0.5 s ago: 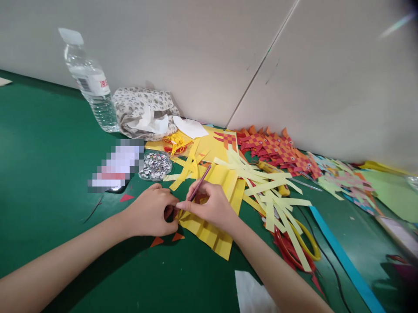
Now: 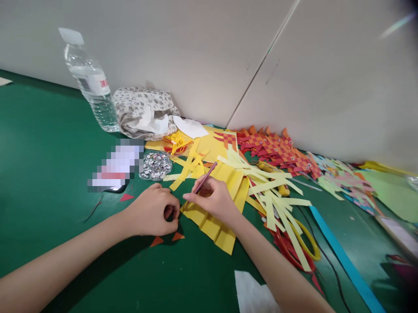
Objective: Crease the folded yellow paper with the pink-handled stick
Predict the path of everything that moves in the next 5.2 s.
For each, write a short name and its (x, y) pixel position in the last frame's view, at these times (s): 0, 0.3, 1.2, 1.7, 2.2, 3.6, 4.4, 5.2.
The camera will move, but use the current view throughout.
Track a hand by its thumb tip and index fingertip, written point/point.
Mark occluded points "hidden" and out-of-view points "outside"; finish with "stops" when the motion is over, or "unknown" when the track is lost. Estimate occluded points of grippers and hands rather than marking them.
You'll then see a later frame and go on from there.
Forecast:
left hand: (173, 220)/(171, 221) (177, 215)/(174, 215) stops
right hand: (182, 198)/(194, 193) (183, 197)/(195, 191) (181, 199)/(193, 193) (184, 196)/(195, 191) (183, 197)/(195, 192) (184, 196)/(195, 191) (188, 191)/(199, 186) (182, 199)/(195, 192)

